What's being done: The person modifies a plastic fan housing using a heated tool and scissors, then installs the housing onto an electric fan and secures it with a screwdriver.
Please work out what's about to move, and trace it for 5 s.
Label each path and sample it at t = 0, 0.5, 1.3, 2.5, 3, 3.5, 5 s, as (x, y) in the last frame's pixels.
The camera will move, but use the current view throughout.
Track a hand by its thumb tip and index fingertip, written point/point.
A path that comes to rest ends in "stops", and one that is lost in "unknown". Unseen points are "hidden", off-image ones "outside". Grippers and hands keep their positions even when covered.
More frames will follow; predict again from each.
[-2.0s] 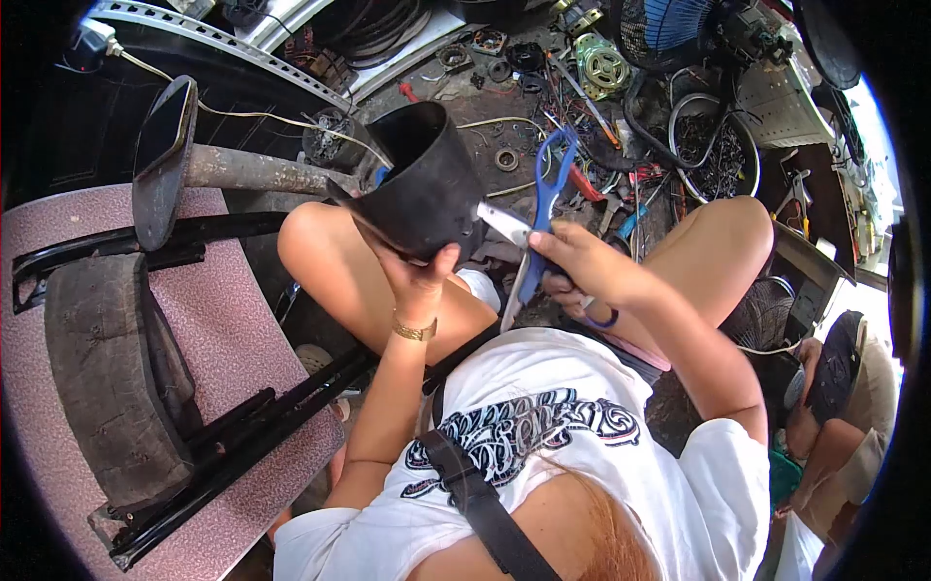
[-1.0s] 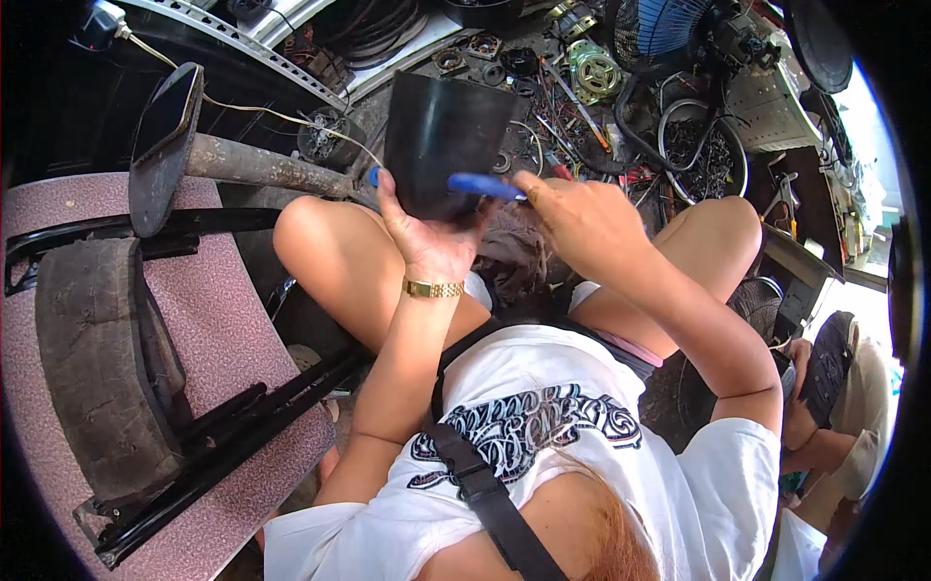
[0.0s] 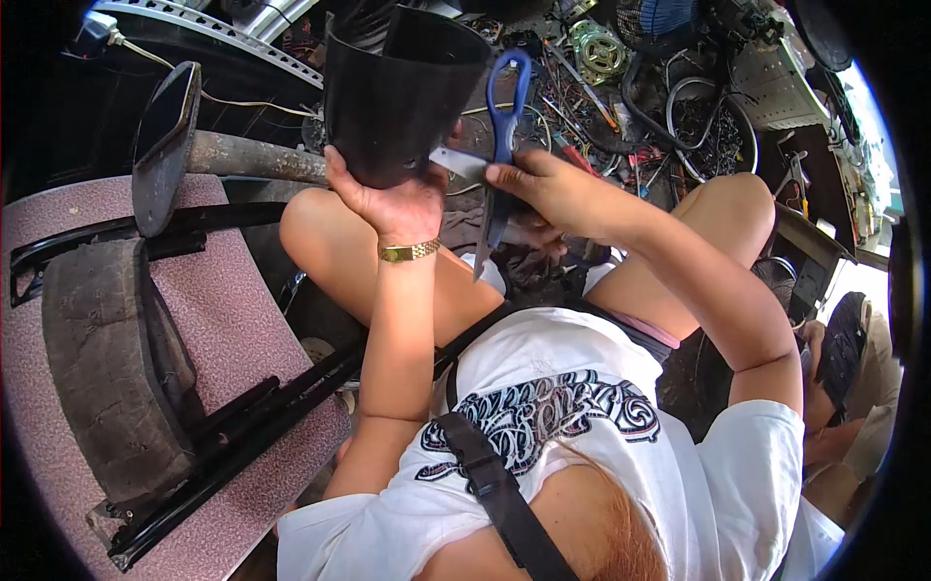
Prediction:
black plastic fan motor housing: (396, 99) (400, 111) (380, 104) (354, 122) (379, 143) (363, 140) (373, 123)
blue-handled scissors: (502, 168) (492, 158) (487, 145) (486, 135) (433, 168) (441, 161) (407, 155)
left hand: (321, 153)/(376, 96) (335, 150)/(371, 113) (315, 150)/(368, 106) (307, 172)/(342, 120) (331, 178)/(364, 151) (313, 179)/(348, 144) (330, 152)/(370, 125)
right hand: (488, 179)/(497, 201) (499, 186)/(512, 172) (496, 167)/(509, 147) (483, 161)/(488, 132) (464, 192)/(452, 164) (429, 171)/(439, 177) (443, 147)/(423, 130)

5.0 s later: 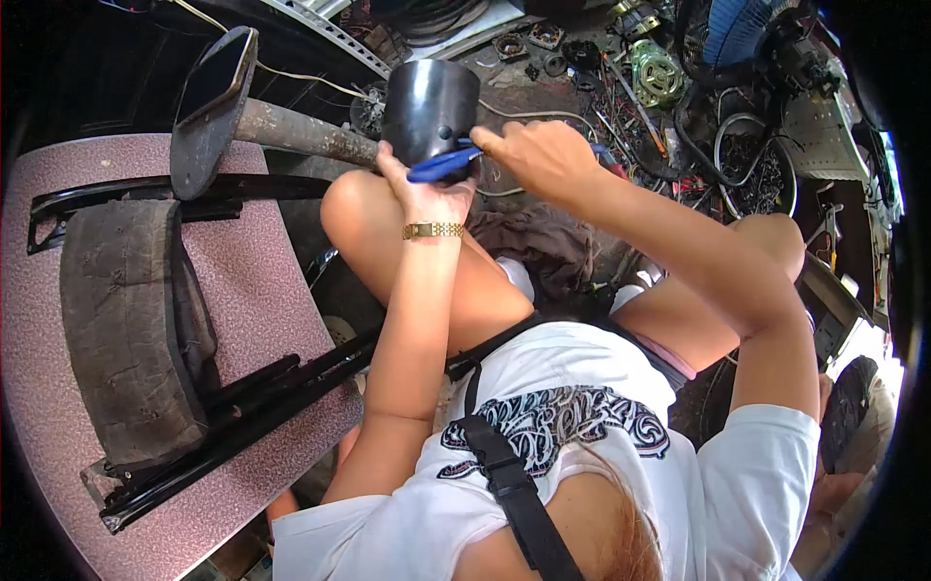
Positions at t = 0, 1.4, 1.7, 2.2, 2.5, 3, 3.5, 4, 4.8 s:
black plastic fan motor housing: (432, 116) (466, 102) (468, 103) (486, 105) (493, 111) (534, 97) (505, 78) (419, 90) (182, 332)
blue-handled scissors: (465, 155) (543, 183) (602, 222) hidden hidden hidden (619, 237) stops
electric fan with blue blades: (765, 44) (765, 44) (765, 44) (765, 44) (765, 44) (765, 44) (765, 44) (755, 29) (489, 161)
left hand: (384, 139)/(428, 118) (411, 128)/(443, 108) (403, 129)/(451, 108) (417, 130)/(469, 103) (423, 131)/(475, 103) (493, 125)/(554, 103) (448, 112)/(535, 87) (347, 152)/(460, 85) (206, 390)/(213, 277)
right hand: (501, 151)/(484, 132) (573, 174)/(568, 152) (612, 211)/(602, 202) (554, 168)/(526, 138) (546, 177)/(533, 155) (590, 197)/(611, 114) (770, 103)/(807, 130) (765, 83)/(771, 71) (577, 148)/(574, 115)

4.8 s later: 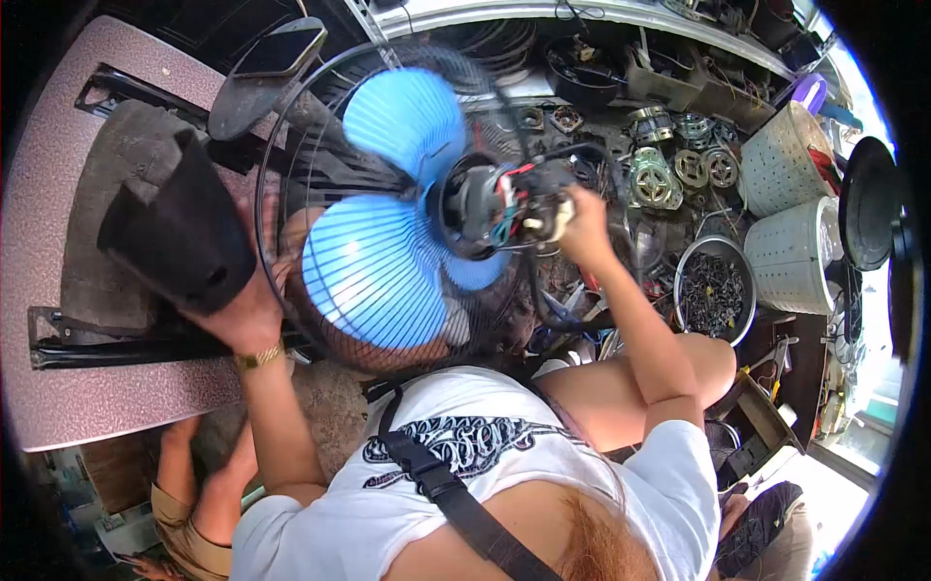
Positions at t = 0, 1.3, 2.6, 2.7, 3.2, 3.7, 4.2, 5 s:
black plastic fan motor housing: (177, 232) (648, 176) (498, 175) (494, 175) (488, 173) (475, 170) (485, 174) (475, 189)
electric fan with blue blades: (458, 208) (551, 162) (433, 191) (429, 193) (428, 198) (429, 201) (437, 203) (472, 171)
left hand: (172, 285)/(219, 204) (560, 220)/(518, 109) (387, 151)/(393, 121) (404, 162)/(408, 129) (406, 171)/(436, 147) (401, 170)/(423, 145) (404, 171)/(424, 147) (454, 175)/(429, 151)
right hand: (537, 220)/(545, 193) (654, 252)/(723, 223) (525, 220)/(514, 135) (520, 216)/(508, 132) (511, 205)/(493, 128) (487, 206)/(475, 113) (492, 218)/(497, 118) (504, 247)/(504, 161)

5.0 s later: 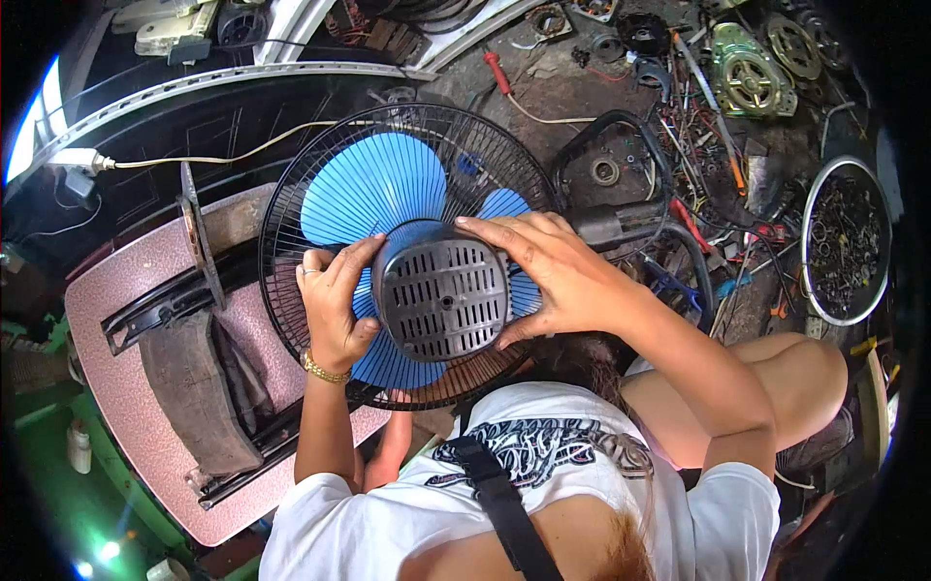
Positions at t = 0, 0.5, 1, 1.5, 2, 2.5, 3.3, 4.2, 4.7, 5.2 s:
black plastic fan motor housing: (439, 290) (473, 308) (490, 312) (499, 326) (458, 306) (454, 301) (455, 302) (460, 294) hidden hidden
electric fan with blue blades: (425, 267) (423, 263) (417, 278) (428, 298) (445, 279) (424, 270) (422, 271) (445, 261) (499, 202) (518, 194)
left hand: (386, 322)/(376, 239) (439, 356)/(400, 246) (458, 360)/(402, 248) (467, 359)/(412, 275) (396, 326)/(369, 254) (399, 323)/(373, 254) (400, 328)/(373, 259) (402, 319)/(368, 254) (381, 328)/(356, 250) (395, 333)/(359, 250)
right hand: (509, 341)/(468, 221) (545, 341)/(506, 245) (564, 345)/(531, 255) (567, 345)/(542, 254) (526, 349)/(498, 235) (517, 332)/(503, 248) (521, 328)/(506, 253) (524, 335)/(503, 245) unknown

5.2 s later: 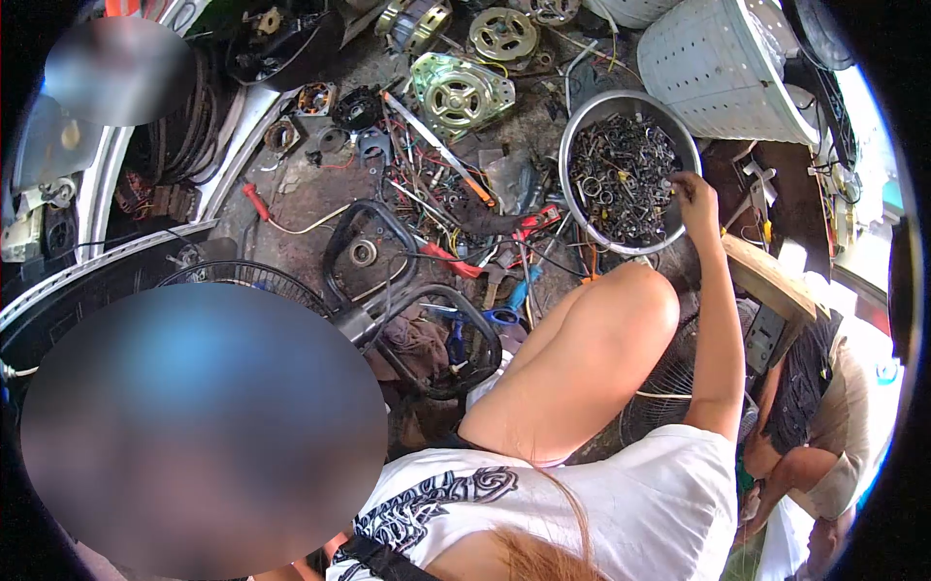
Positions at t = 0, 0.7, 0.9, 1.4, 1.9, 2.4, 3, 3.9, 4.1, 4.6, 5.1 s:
electric fan with blue blades: (255, 327) (248, 394) (247, 393) (250, 392) (249, 392) (240, 401) (209, 419) (207, 405) (210, 399) (214, 399) (205, 421)
small silver screw: hidden hidden hidden hidden hidden hidden hidden (379, 345) (351, 346) (248, 419) (243, 429)
left hand: (211, 462)/(176, 410) (206, 457)/(172, 407) (206, 455)/(172, 406) (205, 452)/(170, 405) (206, 454)/(171, 405) (203, 444)/(173, 406) (215, 480)/(170, 407) (236, 476)/(170, 408) (242, 475)/(172, 408) (250, 474)/(171, 409) (256, 474)/(169, 409)
right hand: (677, 191)/(673, 179) (631, 242)/(624, 196) (632, 242)/(633, 194) (669, 197)/(695, 170) (663, 162)/(673, 149) (655, 181)/(659, 175) (684, 181)/(689, 169) (382, 340)/(381, 317) (356, 346)/(361, 340) (262, 424)/(261, 414) (263, 434)/(246, 429)

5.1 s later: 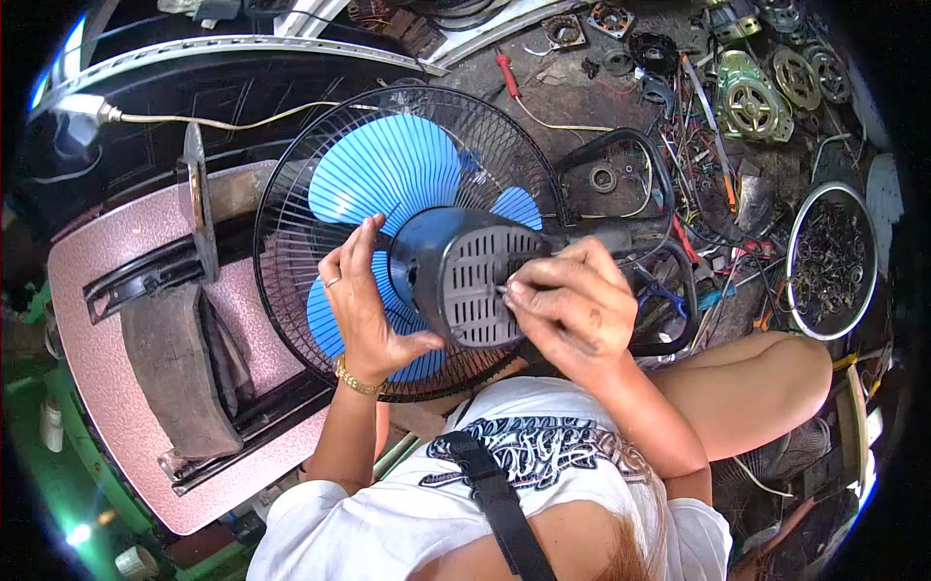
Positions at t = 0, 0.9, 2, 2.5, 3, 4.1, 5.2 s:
black plastic fan motor housing: (468, 277) (452, 307) (464, 309) (467, 303) (475, 294) (461, 287) (449, 314)
electric fan with blue blades: (422, 254) (374, 310) (385, 313) (406, 312) (415, 307) (395, 309) (375, 326)
small silver screw: (502, 289) (512, 302) (519, 315) (514, 303) (510, 291) stops
long blue-handled screwdriver: (733, 288) (733, 288) (733, 288) (733, 288) (733, 288) (733, 288) (876, 346)
left hand: (456, 345)/(367, 218) (462, 352)/(357, 236) (477, 358)/(369, 239) (475, 354)/(366, 234) (471, 348)/(360, 230) (470, 331)/(356, 224) (464, 352)/(353, 244)
right hand: (514, 306)/(518, 292) (529, 306)/(531, 301) (537, 320)/(543, 304) (529, 309)/(526, 294) (566, 292)/(578, 271) (726, 349)/(725, 346) unknown

